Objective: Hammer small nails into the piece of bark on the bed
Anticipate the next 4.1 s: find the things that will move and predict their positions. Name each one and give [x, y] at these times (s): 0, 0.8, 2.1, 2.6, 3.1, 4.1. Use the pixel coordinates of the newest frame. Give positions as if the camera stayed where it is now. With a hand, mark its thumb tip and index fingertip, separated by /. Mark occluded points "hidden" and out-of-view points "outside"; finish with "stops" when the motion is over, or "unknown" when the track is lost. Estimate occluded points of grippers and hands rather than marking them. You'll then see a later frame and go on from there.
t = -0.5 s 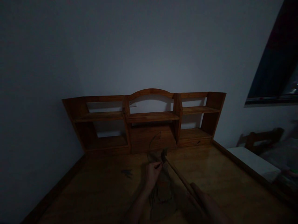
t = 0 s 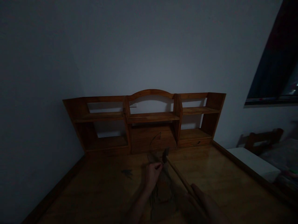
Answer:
wooden-handled hammer: [180, 176] [179, 175] [179, 177] [178, 176] [179, 175] [186, 171]
right hand: [195, 207]/[188, 193] [192, 202]/[188, 188] [193, 207]/[189, 192] [193, 201]/[189, 187] [191, 203]/[186, 193] [198, 191]/[196, 188]

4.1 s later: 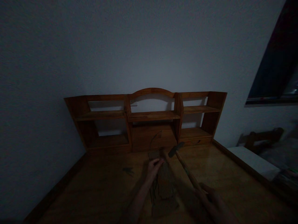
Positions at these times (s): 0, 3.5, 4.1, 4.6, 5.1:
wooden-handled hammer: [186, 169] [178, 171] [175, 175] stops
small metal nail: [162, 161] [160, 165] stops
left hand: [162, 159]/[164, 162] [161, 165]/[161, 164] [160, 166]/[160, 165] [159, 165]/[161, 166] [159, 166]/[160, 169]
right hand: [199, 189]/[197, 186] [189, 192]/[186, 186] [190, 201]/[187, 186] [189, 195]/[186, 183] [187, 197]/[184, 188]

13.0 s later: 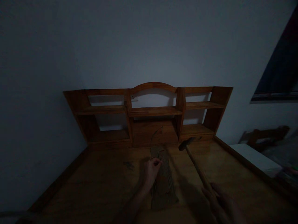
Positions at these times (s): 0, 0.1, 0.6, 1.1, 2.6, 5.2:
wooden-handled hammer: [197, 167] [194, 167] [177, 167] [176, 170] [189, 167] [209, 169]
right hand: [211, 203]/[206, 190] [207, 201]/[203, 188] [191, 195]/[187, 185] [190, 193]/[186, 191] [201, 192]/[201, 185] [220, 192]/[215, 187]

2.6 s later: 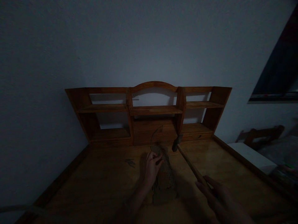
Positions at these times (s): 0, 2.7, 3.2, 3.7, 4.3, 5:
wooden-handled hammer: [189, 164] [208, 166] [208, 165] [207, 166] [204, 166] [177, 170]
small metal nail: hidden hidden [158, 164] [161, 159] stops
right hand: [201, 186]/[201, 180] [219, 187]/[213, 183] [219, 187]/[213, 184] [218, 190]/[212, 185] [215, 187]/[212, 184] [192, 200]/[186, 189]

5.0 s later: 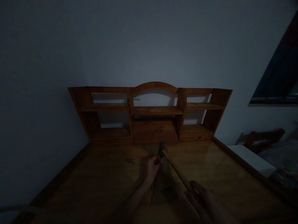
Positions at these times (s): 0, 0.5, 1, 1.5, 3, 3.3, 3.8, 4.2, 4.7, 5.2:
right hand: [190, 199]/[184, 189] [190, 198]/[185, 185] [192, 202]/[185, 186] [191, 188]/[188, 181] [184, 188]/[182, 189] [187, 186]/[187, 180] [190, 188]/[189, 182] [189, 190]/[187, 188] [188, 193]/[185, 189] [193, 190]/[191, 183]

